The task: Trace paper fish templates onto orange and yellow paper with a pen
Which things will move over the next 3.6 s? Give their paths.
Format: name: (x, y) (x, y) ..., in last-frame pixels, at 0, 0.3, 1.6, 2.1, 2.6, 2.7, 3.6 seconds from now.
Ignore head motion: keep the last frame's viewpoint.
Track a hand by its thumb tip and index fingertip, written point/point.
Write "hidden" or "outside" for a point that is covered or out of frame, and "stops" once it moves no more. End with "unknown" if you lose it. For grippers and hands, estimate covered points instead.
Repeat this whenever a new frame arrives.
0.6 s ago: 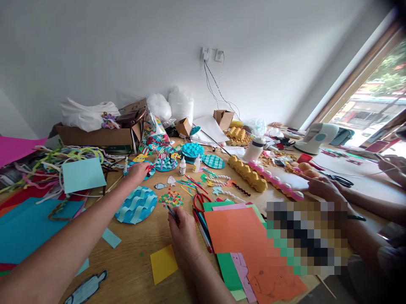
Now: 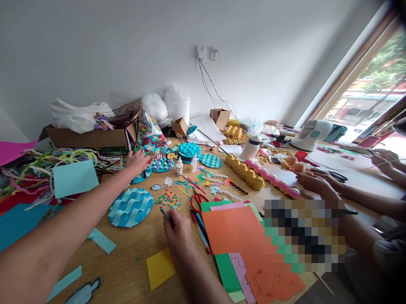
pen: (167, 215) (168, 216) (165, 190) (156, 177) (149, 168) (149, 168) (149, 163)
red paper fish: (148, 164) (147, 164) (145, 165) (143, 169) (141, 173) (141, 172) (140, 167)
left hand: (149, 165)/(149, 159) (148, 166)/(149, 160) (143, 161)/(143, 156) (135, 164)/(138, 155) (150, 190)/(151, 183) stops
right hand: (168, 219)/(164, 224) (168, 219)/(164, 223) (161, 203)/(155, 199) unknown

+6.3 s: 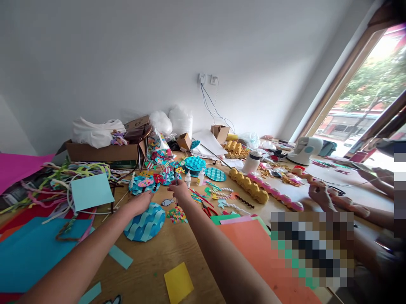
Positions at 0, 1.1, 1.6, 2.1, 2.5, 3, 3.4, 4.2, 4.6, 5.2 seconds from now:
pen: (176, 178) (192, 239) (185, 241) (189, 238) (215, 226) (193, 251) (188, 258) (188, 258) (178, 271) (175, 269)
small round paper fish template: (167, 203) (167, 203) (168, 201) (175, 214) (183, 232) (180, 280) (178, 284) (178, 284) (177, 282) (177, 279)
right hand: (168, 182)/(168, 182) (195, 243)/(189, 246) (191, 249)/(184, 247) (193, 243)/(187, 244) (204, 232)/(200, 231) (191, 266)/(190, 272) (192, 273)/(188, 282) (194, 275)/(189, 275) (187, 283)/(184, 285) (184, 286)/(179, 282)

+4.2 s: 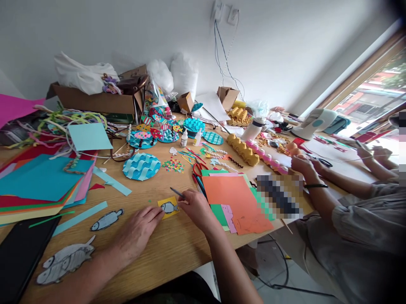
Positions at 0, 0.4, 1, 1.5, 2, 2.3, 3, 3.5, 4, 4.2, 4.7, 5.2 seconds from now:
pen: (178, 193) (168, 201) (167, 200) (166, 198) (164, 199) (164, 200) (188, 195) (174, 204) (173, 203) (173, 203) (176, 202) (173, 203)
left hand: (150, 220)/(166, 215) (146, 225)/(163, 218) (145, 227)/(163, 218) (146, 227)/(164, 218) (146, 227)/(163, 218) (146, 227)/(164, 219) (152, 218)/(166, 217) stops
right hand: (181, 203)/(177, 203) (175, 208)/(172, 209) (172, 210)/(169, 207) (172, 210)/(168, 205) (171, 210)/(166, 206) (170, 210)/(166, 206) (189, 205)/(186, 204) (178, 215)/(176, 212) (177, 214)/(175, 211) (178, 213)/(175, 210) (180, 211)/(177, 209) (178, 211)/(174, 212)

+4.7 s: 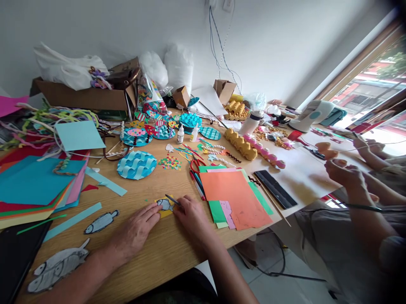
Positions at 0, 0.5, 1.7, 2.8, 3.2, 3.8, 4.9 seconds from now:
pen: (173, 200) (170, 201) (161, 203) (163, 202) (168, 198) (195, 179) (176, 193)
left hand: (149, 219)/(163, 217) (150, 220)/(163, 217) (129, 252)/(154, 243) (141, 257)/(156, 260) (149, 217)/(165, 211) (149, 216)/(165, 209) (152, 220)/(165, 209)
right hand: (177, 209)/(174, 207) (175, 210)/(172, 210) (171, 208)/(163, 210) (170, 206)/(164, 212) (172, 204)/(164, 202) (195, 184)/(187, 180) (164, 200)/(163, 199)

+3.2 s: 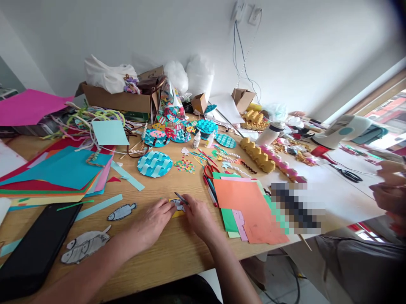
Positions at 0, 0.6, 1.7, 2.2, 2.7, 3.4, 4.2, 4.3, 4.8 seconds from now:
pen: (181, 198) (212, 184) (191, 195) (188, 196) (187, 196) (189, 197) stops
right hand: (185, 205)/(178, 202) (212, 189)/(203, 183) (178, 200)/(178, 199) (177, 201)/(175, 200) (176, 202)/(175, 200) (177, 201)/(176, 201) (177, 200)/(176, 201) (177, 200)/(176, 201) (179, 200)/(179, 199)

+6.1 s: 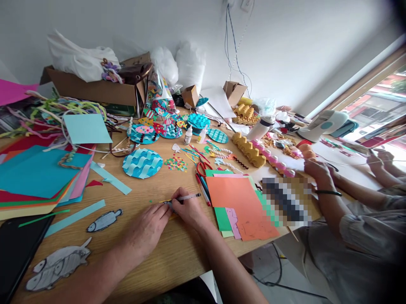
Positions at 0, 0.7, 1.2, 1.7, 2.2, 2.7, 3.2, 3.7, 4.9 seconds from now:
pen: (186, 198) (188, 197) (191, 201) (188, 200) (187, 200) (191, 202) (193, 205) (191, 207) (194, 209)
right hand: (174, 202)/(174, 202) (176, 202)/(174, 202) (179, 204)/(178, 204) (176, 201)/(175, 202) (176, 203)/(174, 203) (179, 204)/(178, 205) (179, 205)/(179, 206) stops

